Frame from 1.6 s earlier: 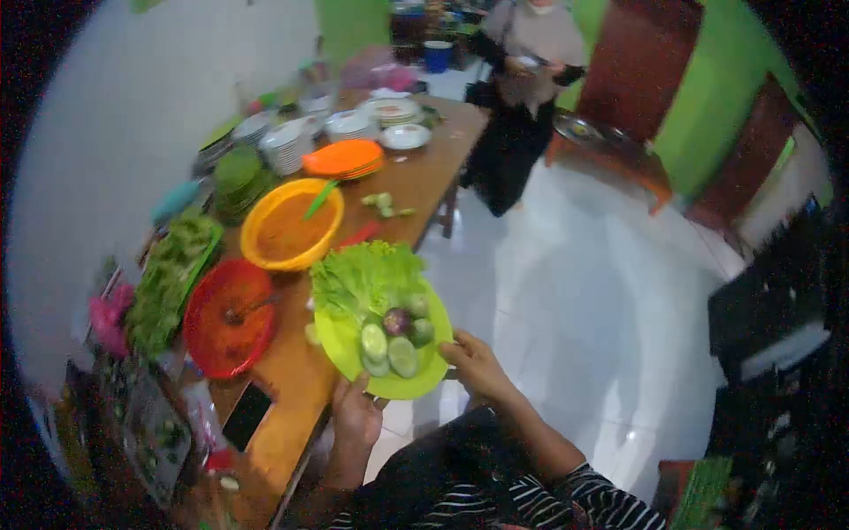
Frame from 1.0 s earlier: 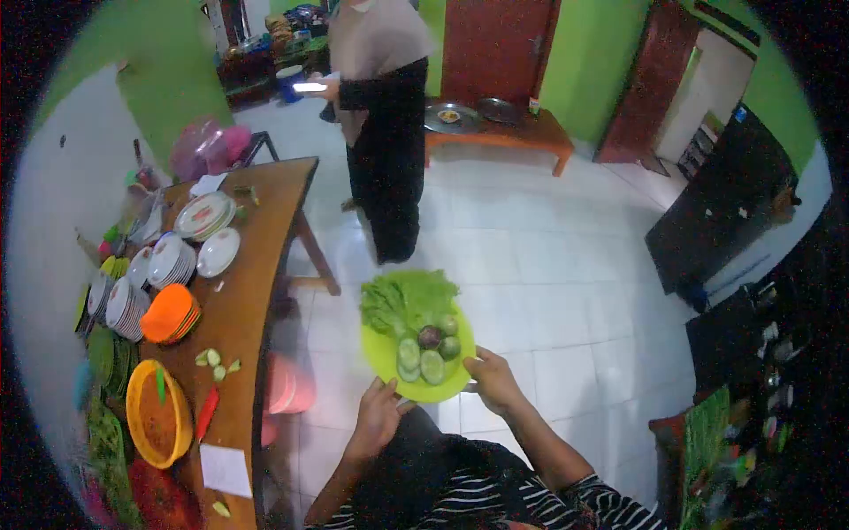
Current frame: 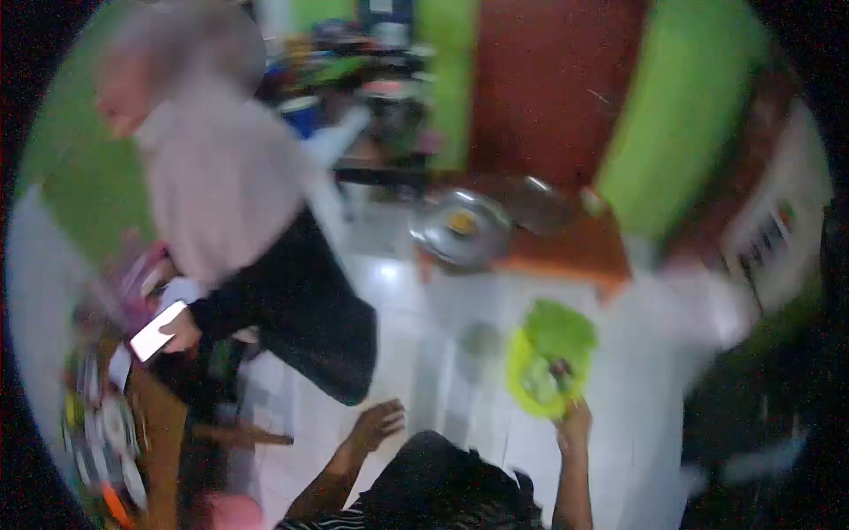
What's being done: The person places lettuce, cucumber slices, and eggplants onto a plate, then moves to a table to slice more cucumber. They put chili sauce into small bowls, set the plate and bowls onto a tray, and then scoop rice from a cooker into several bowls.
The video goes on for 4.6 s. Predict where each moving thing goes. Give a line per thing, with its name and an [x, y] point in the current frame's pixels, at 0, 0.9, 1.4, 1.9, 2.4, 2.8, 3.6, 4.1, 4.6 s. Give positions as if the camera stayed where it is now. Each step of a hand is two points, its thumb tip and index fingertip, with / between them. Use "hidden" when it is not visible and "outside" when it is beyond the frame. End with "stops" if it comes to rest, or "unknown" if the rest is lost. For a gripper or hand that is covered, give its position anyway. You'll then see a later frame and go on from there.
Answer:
green plate of lettuce, cucumber and eggplants: [549, 363] [573, 224] [557, 232] [552, 239] [551, 242] [553, 224] hidden hidden hidden
round dull steel tray: [533, 204] [533, 204] [535, 213] [546, 229] [545, 234] [548, 242] hidden hidden hidden
white bowl with red flowers: [108, 462] [108, 462] [108, 462] [108, 462] [108, 462] [108, 462] [108, 462] [108, 462] [91, 436]
left hand: [391, 412]/[402, 408] [526, 241]/[527, 241] [521, 251]/[522, 253] [540, 275]/[540, 279] [547, 291]/[545, 292] [519, 352]/[511, 351] outside outside unknown
right hand: [575, 402]/[572, 392] [590, 243]/[588, 242] [575, 243]/[575, 244] [573, 249]/[571, 250] [572, 253]/[569, 254] [561, 251]/[559, 253] [321, 353]/[326, 355] [128, 509]/[134, 510] [86, 441]/[88, 430]

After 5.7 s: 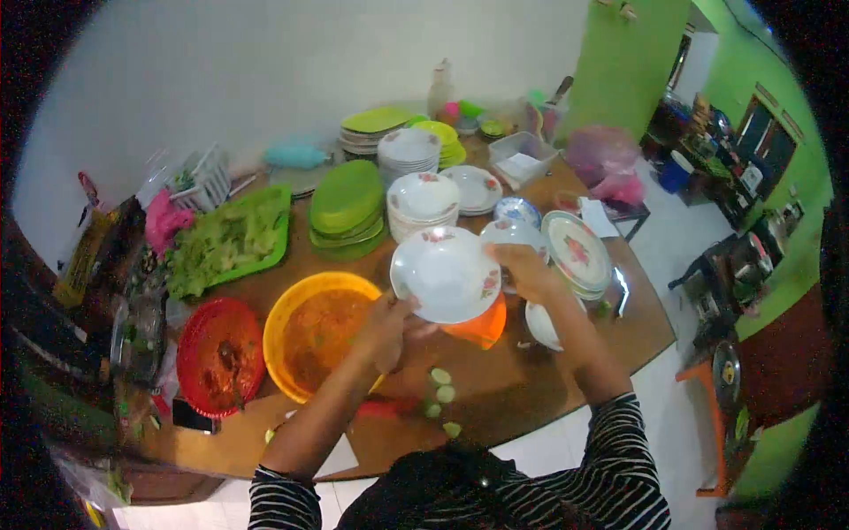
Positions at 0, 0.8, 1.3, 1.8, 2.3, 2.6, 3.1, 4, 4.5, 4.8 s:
white bowl with red flowers: [446, 274] [414, 187] stops
small blue floral bowl: [517, 212] [523, 206] [519, 183] [471, 185] [524, 196] [520, 214] [523, 192] [539, 173] [357, 274] [257, 462]
small blue floral bowl: hidden hidden [514, 215] [514, 215] [514, 215] hidden hidden hidden [315, 327] [226, 489]
small lime green bowl: hidden [503, 219] [503, 194] [461, 214] [429, 191] [430, 192] [479, 189] hidden hidden [379, 301]
left hand: [418, 295]/[418, 288] [399, 196]/[397, 193] [398, 197]/[397, 197] [437, 180]/[436, 188] [407, 182]/[415, 189] [407, 183]/[412, 190] [466, 182]/[466, 186] [501, 177]/[506, 185] [334, 295]/[330, 267] [209, 502]/[219, 490]
right hand: [490, 246]/[483, 253] [532, 200]/[540, 195] [530, 181]/[530, 180] [482, 176]/[478, 174] [529, 185]/[531, 178] [525, 210]/[526, 195] [534, 184]/[537, 179] [558, 167]/[560, 169] [379, 233]/[385, 228] [263, 430]/[268, 426]

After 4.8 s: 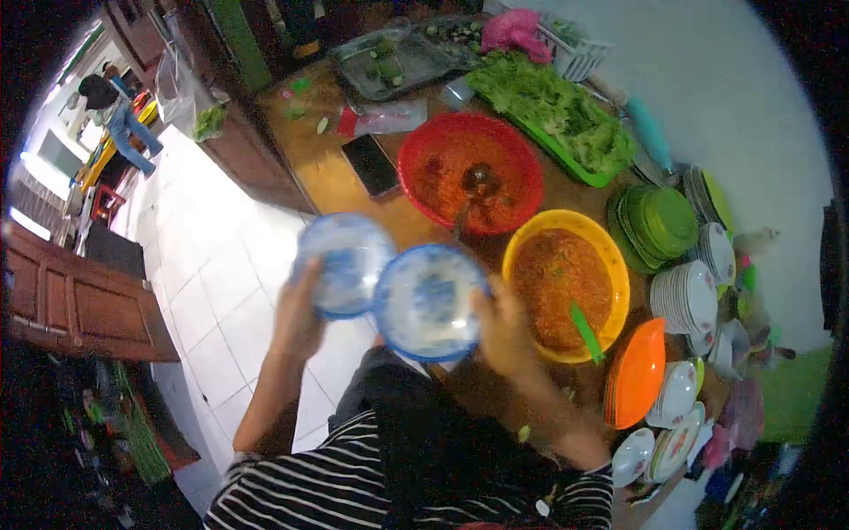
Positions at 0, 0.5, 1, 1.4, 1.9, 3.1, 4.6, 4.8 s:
small blue floral bowl: [432, 302] [382, 244] stops
small blue floral bowl: [344, 265] [292, 220] [323, 196] [321, 195] [329, 184] [417, 132] [411, 146] [403, 143]
metal serving spoon: [468, 201] [468, 201] [479, 192] [500, 164] [458, 185] [465, 151] [477, 155] [503, 173]
left hand: [316, 259]/[335, 258] [272, 216]/[286, 216] [310, 194]/[321, 194] [307, 193]/[316, 195] [314, 183]/[324, 185] [392, 114]/[423, 130] [382, 121]/[417, 139] [374, 120]/[410, 136]
right hand: [478, 290]/[474, 287] [404, 273]/[414, 268] [471, 211]/[490, 200] [497, 177]/[506, 169] [457, 179]/[468, 184] [472, 145]/[483, 144] [475, 149]/[486, 148] [503, 166]/[513, 176]

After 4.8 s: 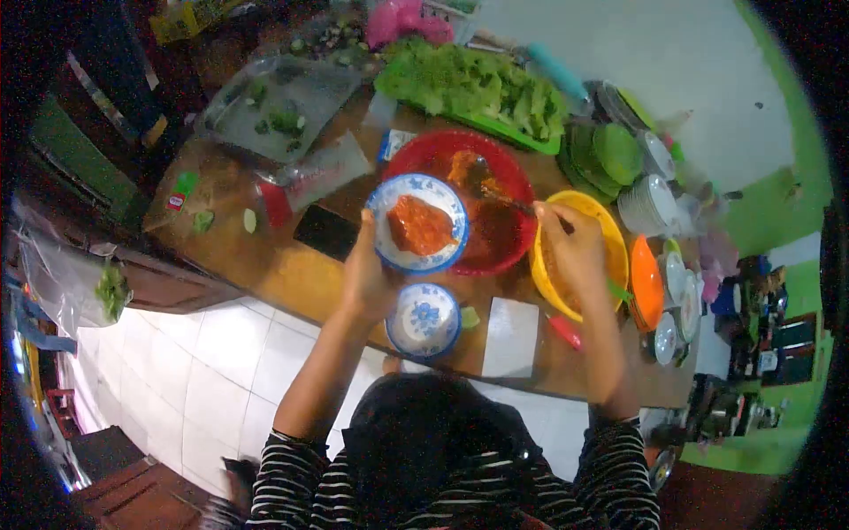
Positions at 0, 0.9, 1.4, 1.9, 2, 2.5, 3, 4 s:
small blue floral bowl: [423, 319] [428, 335] [506, 352] [465, 329] [469, 324] [419, 302] [394, 313] [432, 287]
small blue floral bowl: [417, 224] [367, 337] [439, 317] [536, 296] stops
metal serving spoon: [515, 203] [492, 236] [492, 236] [492, 236] [492, 236] [492, 236] [514, 217] [585, 294]
left hand: [365, 210]/[408, 206] [310, 343]/[335, 333] [388, 316]/[383, 312] [446, 322]/[441, 316] [455, 319]/[445, 309] [403, 309]/[399, 296] [375, 318]/[377, 309] [418, 287]/[419, 279]
right hand: [540, 211]/[540, 210] [460, 343]/[469, 328] [535, 354]/[539, 332] [550, 308]/[549, 293] [595, 282]/[600, 276] [579, 264]/[583, 251] [549, 243]/[538, 218] [607, 302]/[607, 288]

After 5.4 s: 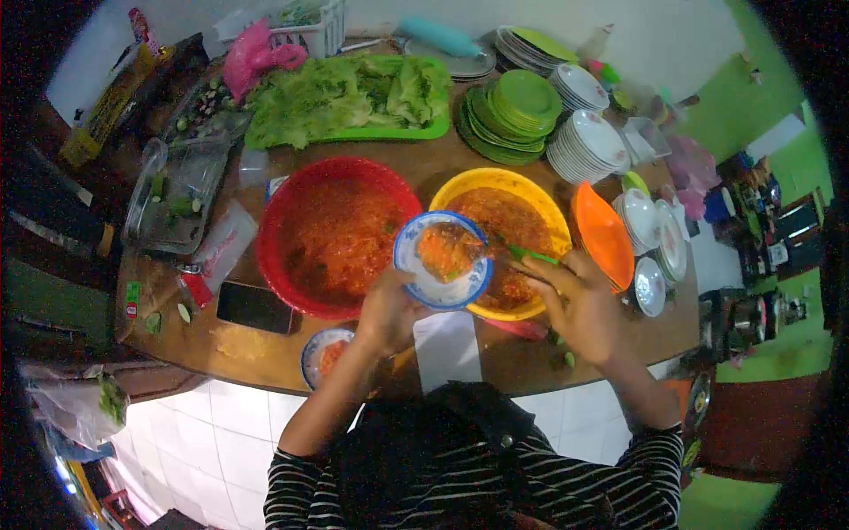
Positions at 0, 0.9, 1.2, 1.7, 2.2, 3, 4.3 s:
small blue floral bowl: [443, 260] [442, 260] [435, 263] [341, 341] [475, 346] [704, 395] [724, 437]
small blue floral bowl: [330, 359] [330, 359] [330, 359] [330, 359] [498, 347] [725, 429] [729, 459]
metal serving spoon: [501, 258] [505, 251] [554, 247] [565, 268] [565, 268] hidden hidden
left hand: [412, 272]/[429, 260] [408, 273]/[425, 262] [398, 276]/[419, 269] [325, 361]/[319, 346] [375, 360]/[365, 336] [684, 376]/[677, 373] [713, 434]/[715, 432]
right hand: [538, 287]/[535, 261] [551, 294]/[545, 269] [592, 278]/[592, 256] [460, 363]/[456, 359] [457, 351]/[455, 355] [673, 425]/[666, 424] [701, 471]/[701, 469]

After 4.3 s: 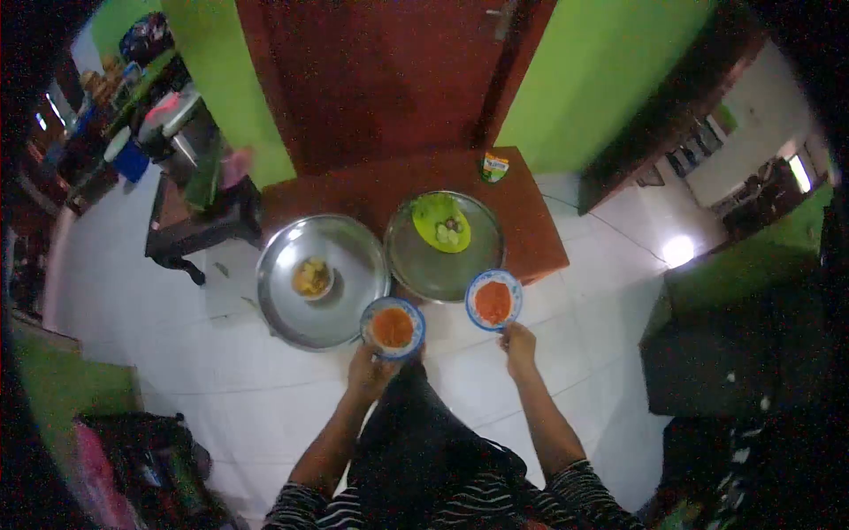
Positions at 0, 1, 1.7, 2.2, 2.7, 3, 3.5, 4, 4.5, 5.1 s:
small blue floral bowl: [393, 327] [428, 211] [428, 212] [417, 215] [417, 215] [417, 215] [417, 215] hidden hidden hidden
small blue floral bowl: [494, 299] [446, 186] [447, 190] [440, 198] [440, 198] [440, 198] [440, 198] hidden hidden hidden
pink rice paddle: [162, 106] [162, 106] [162, 106] [162, 106] [162, 106] [162, 106] [162, 106] [167, 99] [182, 93] [204, 62]
steel rice cooker lid: [168, 114] [168, 114] [168, 114] [168, 114] [168, 114] [168, 114] [168, 114] [168, 114] [168, 114] [183, 103]
left hand: [387, 358]/[383, 336] [433, 244]/[420, 238] [415, 232]/[414, 237] [408, 290]/[415, 294] [208, 369]/[213, 367] [141, 356]/[148, 356] [108, 399]/[115, 394] [71, 234]/[75, 235] [95, 221]/[96, 224] [150, 99]/[155, 99]
right hand: [510, 324]/[504, 326] [463, 218]/[462, 221] [467, 223]/[469, 223] [498, 281]/[500, 283] [421, 308]/[419, 317] [291, 225]/[297, 226] [100, 209]/[101, 210] [157, 105]/[163, 103] [167, 100]/[173, 97] [191, 68]/[196, 71]

